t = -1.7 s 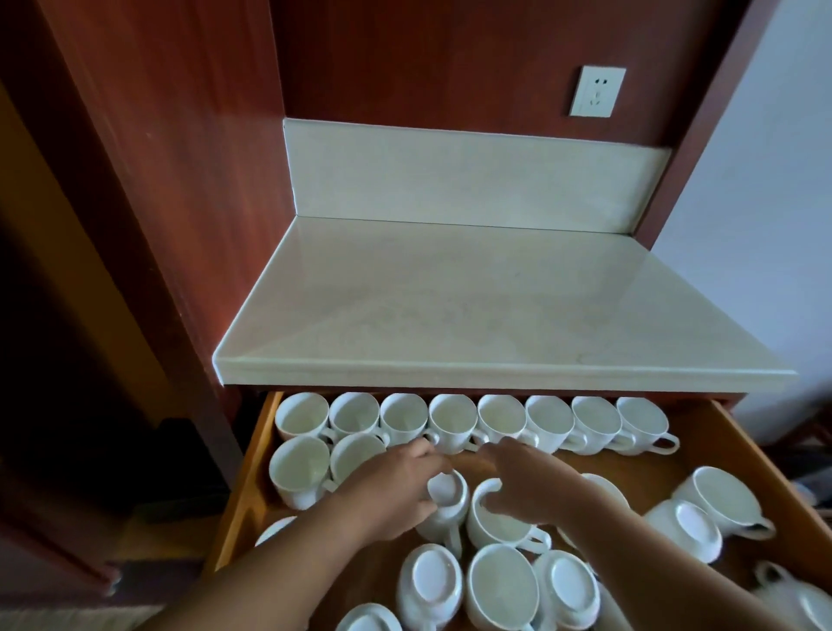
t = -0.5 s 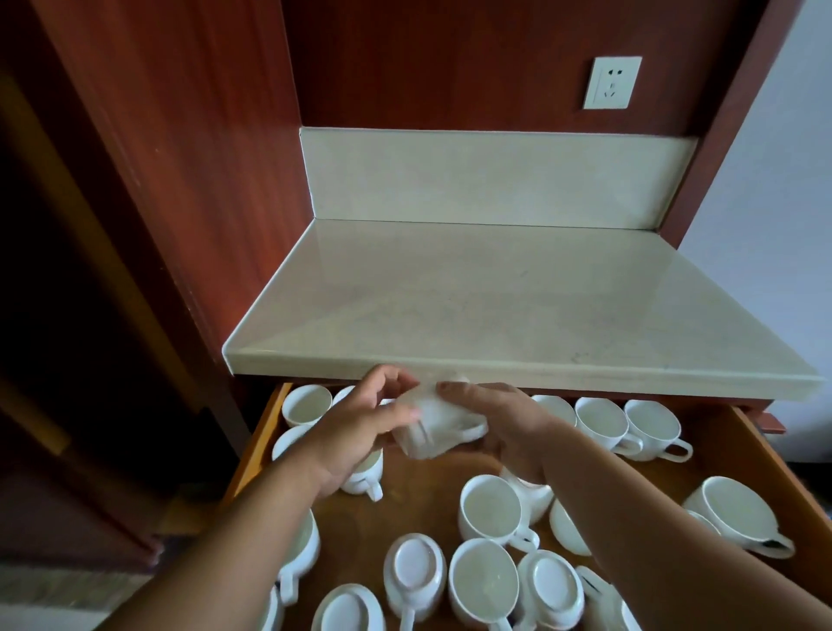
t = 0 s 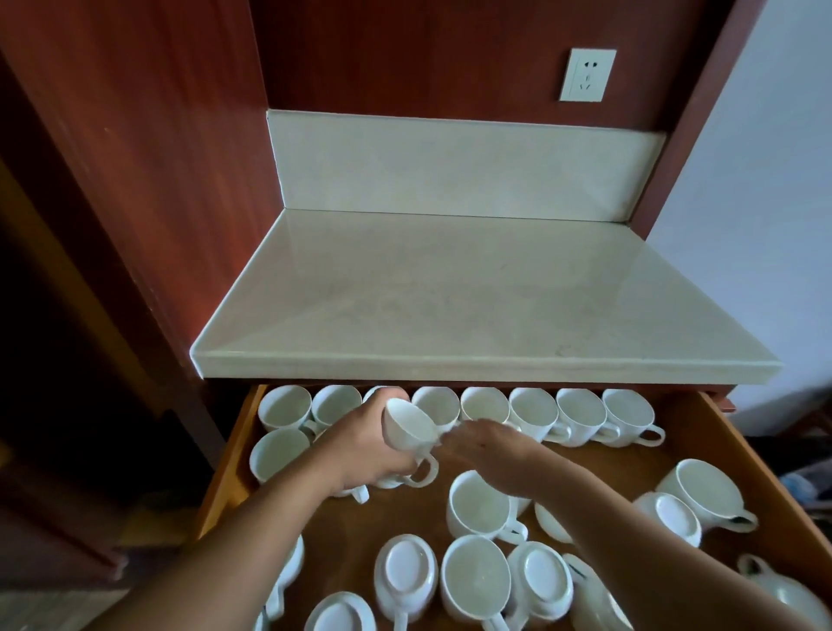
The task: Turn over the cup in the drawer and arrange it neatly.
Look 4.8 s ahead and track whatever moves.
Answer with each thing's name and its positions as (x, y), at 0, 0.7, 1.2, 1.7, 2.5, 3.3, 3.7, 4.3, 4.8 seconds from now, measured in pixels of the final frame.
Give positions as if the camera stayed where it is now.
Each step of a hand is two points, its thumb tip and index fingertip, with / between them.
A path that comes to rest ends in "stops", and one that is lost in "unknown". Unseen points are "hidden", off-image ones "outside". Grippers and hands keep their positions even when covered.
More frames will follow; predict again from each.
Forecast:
white cup: (410, 431) (418, 458) (410, 473) (404, 464) (394, 453) stops
white cup: (480, 507) (468, 505) (456, 481) (446, 461) (448, 459) (448, 457) (441, 457) (439, 455) (459, 460)
left hand: (417, 466)/(412, 404) (415, 484)/(417, 412) (414, 502)/(403, 443) (409, 502)/(403, 459) (364, 493)/(379, 448) (329, 487)/(339, 448) (272, 471)/(304, 444) (269, 476)/(314, 440) (447, 466)/(461, 439)
right hand: (461, 464)/(447, 461) (456, 518)/(467, 477) (440, 480)/(453, 437) (450, 476)/(452, 423) (454, 476)/(459, 417) (437, 473)/(456, 410) (423, 479)/(444, 407) (422, 475)/(444, 408) (540, 448)/(542, 417)

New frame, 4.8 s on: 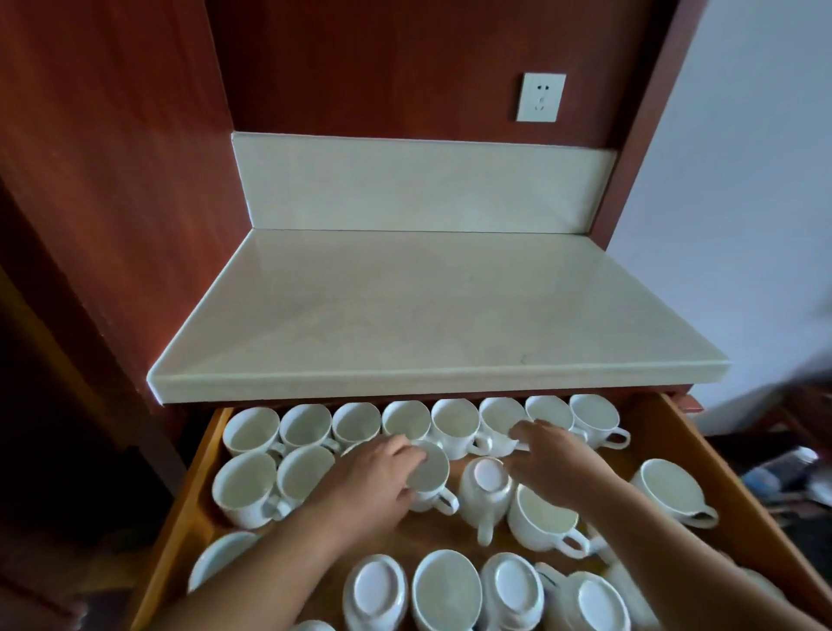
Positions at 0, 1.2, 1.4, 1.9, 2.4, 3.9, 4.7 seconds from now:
white cup: (485, 490) (521, 478) (512, 420) (501, 445) (505, 467) (494, 470) (485, 468)
white cup: (543, 518) (543, 518) (543, 518) (543, 518) (555, 501) (537, 476) (533, 466)
left hand: (414, 481)/(428, 453) (520, 484)/(501, 436) (509, 416)/(474, 398) (521, 468)/(503, 394) (512, 511)/(497, 425) (481, 503)/(492, 506) (456, 495)/(466, 453)
right hand: (506, 456)/(508, 426) (550, 453)/(549, 424) (519, 382)/(519, 407) (475, 425)/(489, 392) (552, 476)/(558, 440) (537, 496)/(548, 443) (531, 491)/(544, 431)

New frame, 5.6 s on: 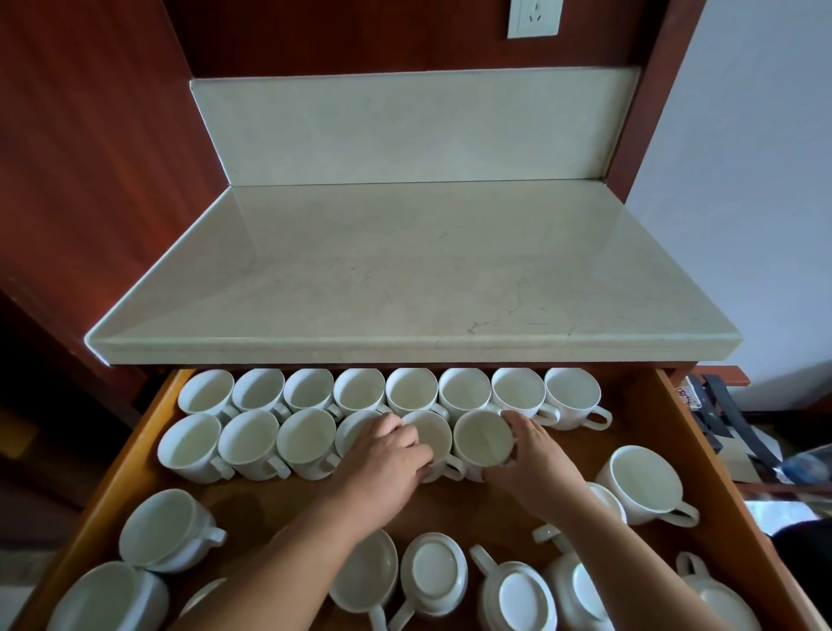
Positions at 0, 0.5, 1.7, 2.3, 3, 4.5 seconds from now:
white cup: (598, 510) (598, 510) (566, 509) (567, 449) (579, 435) (546, 453)
white cup: (641, 484) (641, 484) (662, 487) (692, 501) (692, 501) (635, 465)
left hand: (428, 473)/(418, 472) (358, 471)/(386, 438) (638, 559)/(604, 499) (626, 457)/(592, 416) (636, 483)/(601, 386) (567, 494)/(557, 422)
right hand: (481, 470)/(500, 413) (472, 465)/(505, 406) (643, 501)/(643, 489) (632, 408)/(628, 413) (597, 440)/(596, 404) (617, 480)/(642, 429)

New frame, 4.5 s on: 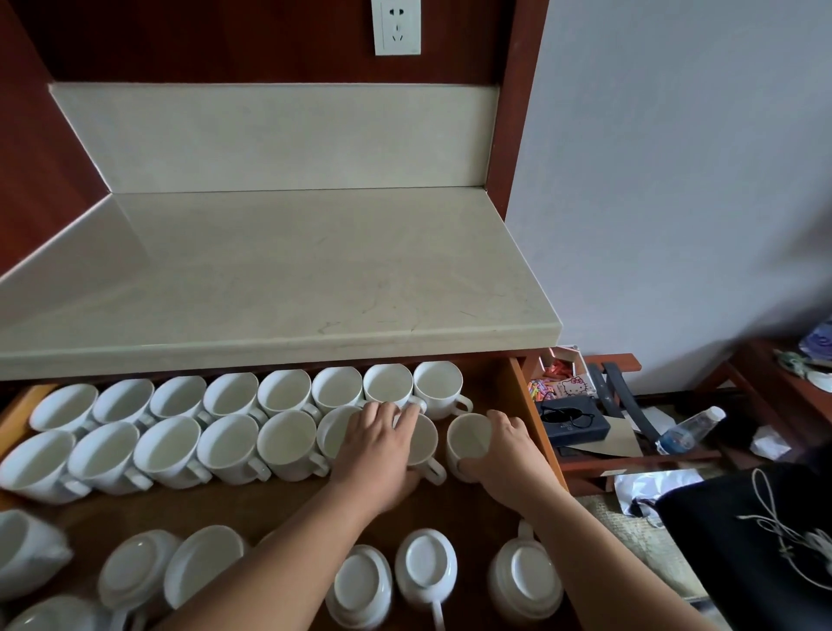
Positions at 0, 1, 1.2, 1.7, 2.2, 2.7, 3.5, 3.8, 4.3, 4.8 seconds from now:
white cup: (469, 445) (456, 430) (456, 431) (455, 430) (447, 435) stops
white cup: (26, 552) (26, 552) (26, 552) (26, 552) (26, 552) (26, 552) (4, 553) (1, 543) outside hidden
white cup: (137, 569) (137, 569) (137, 569) (137, 569) (137, 569) (137, 569) (112, 591) (128, 585) (112, 581) (61, 482)
left hand: (419, 478)/(415, 412) (397, 466)/(399, 436) (357, 470)/(373, 430) (354, 461)/(374, 423) (271, 423)/(281, 411) outside/(3, 490) (3, 574)/(27, 496) (7, 555)/(30, 491) (17, 556)/(31, 487) outside
right hand: (457, 461)/(488, 413) (475, 435)/(473, 413) (473, 434)/(472, 411) (472, 435)/(473, 410) (373, 389)/(369, 387) (98, 498)/(114, 481) (71, 560)/(100, 518) (79, 588)/(118, 535) (78, 578)/(114, 543) (73, 447)/(67, 456)

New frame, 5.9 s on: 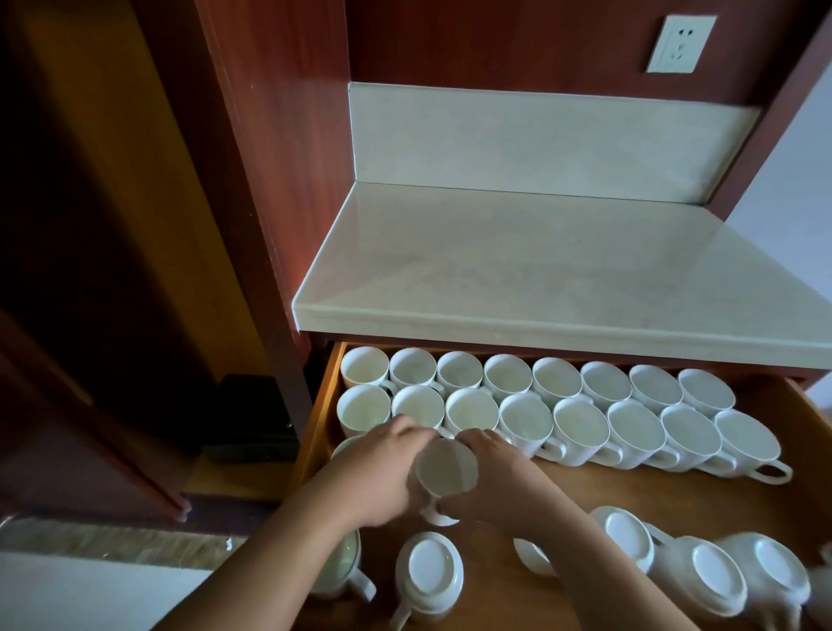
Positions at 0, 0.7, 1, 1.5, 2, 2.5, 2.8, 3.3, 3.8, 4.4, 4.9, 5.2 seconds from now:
white cup: (348, 451) (365, 463) (364, 462) (363, 462) (364, 466) (349, 459) (349, 459) (349, 459) (349, 459) (355, 464) (361, 468) (369, 473)
white cup: (446, 476) (445, 474) (442, 473) (424, 468) (415, 466) (424, 468) (416, 462) (424, 462) (420, 464) (420, 469) (418, 462) (418, 462)
white cup: (536, 554) (536, 554) (536, 554) (536, 554) (536, 554) (536, 554) (554, 536) (544, 528) (492, 488) (475, 470) (473, 471) (487, 471)
left hand: (430, 488)/(440, 426) (365, 476)/(370, 486) (363, 474)/(367, 483) (359, 481)/(362, 487) (367, 478)/(381, 435) (431, 471)/(438, 427) (511, 511)/(521, 471) (442, 496)/(459, 474) (428, 482)/(435, 474) (415, 479)/(424, 435) (358, 481)/(372, 430) (400, 475)/(402, 427)
right hand: (437, 503)/(451, 440) (427, 497)/(463, 439) (428, 502)/(458, 443) (417, 496)/(443, 447) (403, 491)/(433, 442) (489, 467)/(494, 430) (554, 537)/(546, 477) (528, 549)/(534, 484) (490, 516)/(507, 457) (474, 500)/(490, 451) (486, 505)/(491, 447) (536, 489)/(520, 458)

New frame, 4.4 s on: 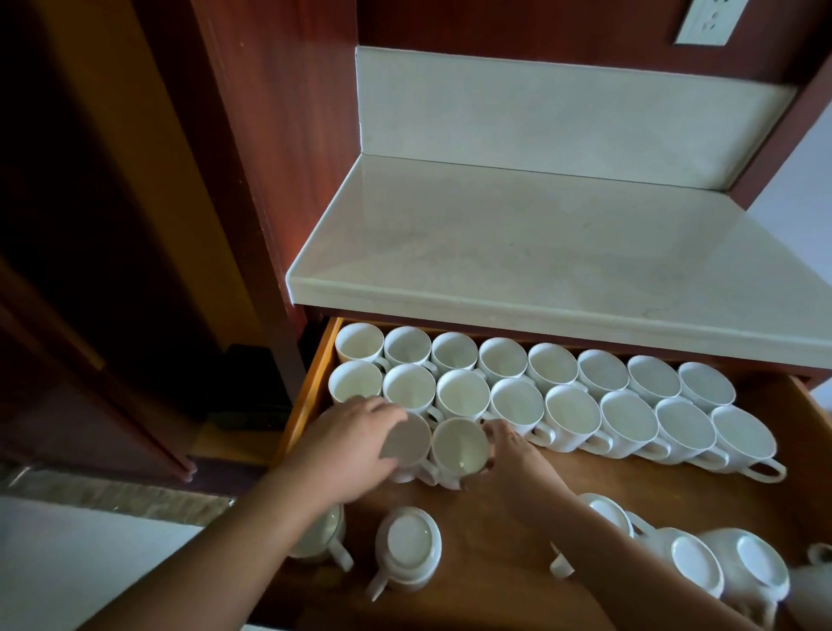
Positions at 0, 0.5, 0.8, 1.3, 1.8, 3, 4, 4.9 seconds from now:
white cup: (343, 438) (348, 442) (354, 448) (363, 443) stops
white cup: (460, 450) (457, 452) (472, 453) stops
white cup: (408, 546) (408, 546) (408, 546) (416, 562) (503, 498) (566, 454) (552, 474) (540, 471)
white cup: (602, 522) (602, 522) (602, 522) (590, 537) (621, 499) (653, 455) (623, 485) (600, 475)
left hand: (400, 456)/(411, 413) (344, 454)/(361, 406) (385, 451)/(390, 405) (459, 589)/(432, 537) (543, 500)/(508, 458) (594, 478)/(580, 403) (539, 484)/(564, 449) (486, 471)/(484, 468)
right hand: (458, 479)/(478, 433) (470, 485)/(480, 429) (520, 473)/(507, 442) (621, 582)/(563, 488) (627, 526)/(613, 455) (670, 457)/(653, 437) (604, 506)/(605, 437) (563, 501)/(599, 443)

